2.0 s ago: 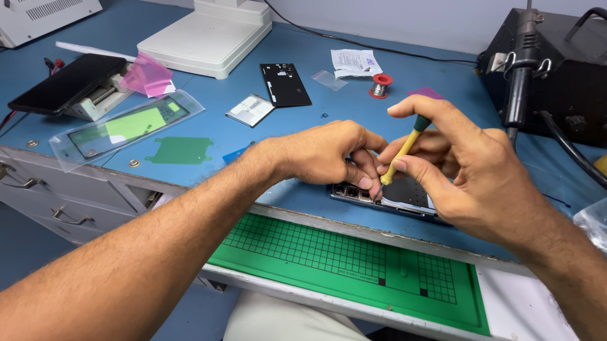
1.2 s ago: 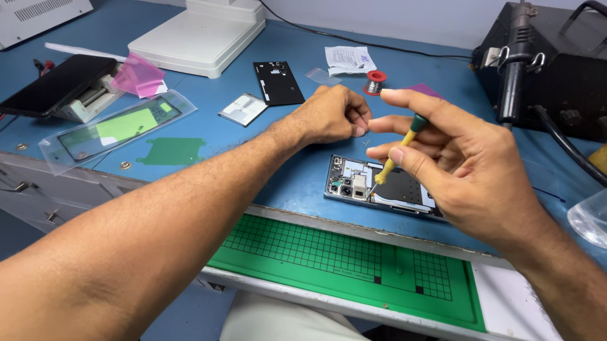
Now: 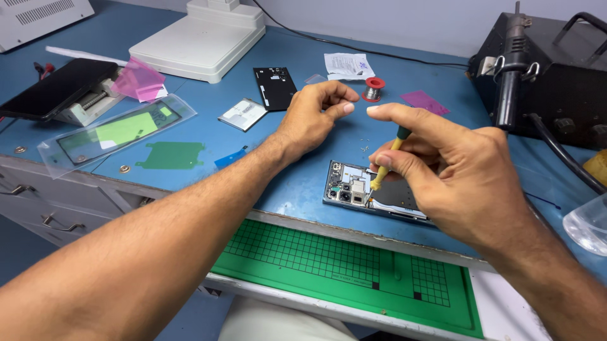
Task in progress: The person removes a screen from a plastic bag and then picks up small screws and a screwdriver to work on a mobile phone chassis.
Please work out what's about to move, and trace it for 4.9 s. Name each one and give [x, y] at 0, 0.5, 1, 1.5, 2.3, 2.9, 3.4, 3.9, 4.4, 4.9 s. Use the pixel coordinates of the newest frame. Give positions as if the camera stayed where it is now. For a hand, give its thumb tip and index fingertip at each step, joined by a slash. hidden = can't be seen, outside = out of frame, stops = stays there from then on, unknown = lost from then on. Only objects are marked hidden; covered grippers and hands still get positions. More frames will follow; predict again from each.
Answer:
yellow screwdriver with green cap: [390, 156] [439, 72] [427, 80] [388, 98] [366, 116] [367, 119] [362, 117] [360, 117] [503, 66] [501, 92]
tiny screw: hidden [379, 119] [373, 127] [358, 141] [346, 164] [348, 166] [345, 167] [344, 167] hidden hidden
left hand: [353, 104]/[356, 98] [385, 127]/[397, 121] [376, 133]/[389, 129] [355, 148]/[363, 133] [339, 154]/[350, 136] [334, 156]/[347, 125] [344, 175]/[347, 125] [343, 174]/[348, 126] [347, 137]/[349, 115] [366, 131]/[374, 129]
right hand: [386, 155]/[377, 114] [450, 49]/[460, 10] [430, 60]/[437, 20] [386, 86]/[386, 56] [370, 107]/[359, 83] [363, 109]/[363, 75] [358, 106]/[355, 71] [350, 107]/[345, 65] [525, 50]/[521, 42] [516, 73]/[533, 48]

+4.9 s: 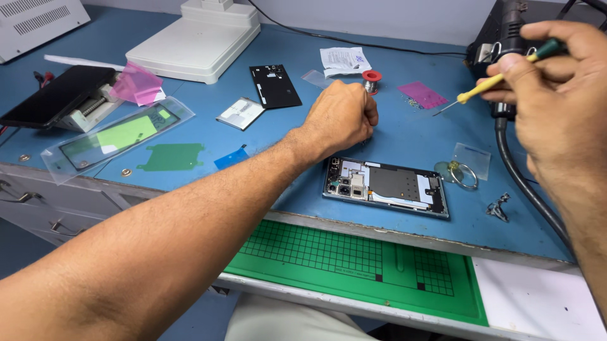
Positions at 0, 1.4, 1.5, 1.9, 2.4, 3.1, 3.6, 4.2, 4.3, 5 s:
yellow screwdriver with green cap: [498, 79] [457, 53] [450, 45] [436, 51] [428, 55] [377, 121] [375, 125] [368, 131] stops
tiny screw: hidden [382, 91] [379, 87] [373, 95] [374, 100] [354, 175] stops
left hand: [364, 125]/[372, 122] [378, 86]/[398, 91] [374, 86]/[395, 90] [372, 93]/[392, 91] [372, 96]/[393, 96] [349, 163]/[370, 124] [345, 164]/[365, 128] [346, 163]/[358, 144] [350, 157]/[361, 133] [365, 124]/[356, 117]
right hand: [512, 59]/[529, 33] [476, 31]/[487, 6] [471, 21]/[479, 10] [450, 25]/[460, 1] [450, 31]/[448, 15] [382, 105]/[370, 92] [378, 116]/[368, 96] [372, 124]/[354, 99] [367, 126]/[358, 94] [364, 127]/[358, 87]

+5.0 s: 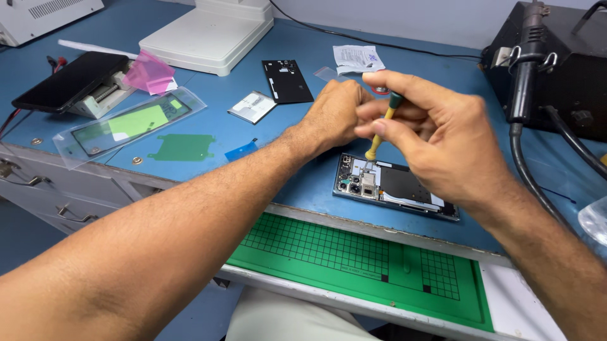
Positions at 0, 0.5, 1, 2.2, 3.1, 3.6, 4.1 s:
yellow screwdriver with green cap: [381, 130] [382, 126] [377, 126] [398, 87] [363, 116] stops
tiny screw: hidden hidden hidden [365, 138] [348, 165] stops
left hand: [374, 123]/[365, 115] [358, 104]/[362, 90] [348, 106]/[355, 99] [362, 141]/[372, 123] [340, 151]/[353, 125] [331, 161]/[343, 119] [331, 162]/[342, 117]
right hand: [375, 125]/[371, 84] [373, 125]/[370, 79] [368, 126]/[359, 85] [399, 77]/[395, 43] [357, 113]/[352, 78] [356, 108]/[347, 67] [356, 108]/[351, 66]

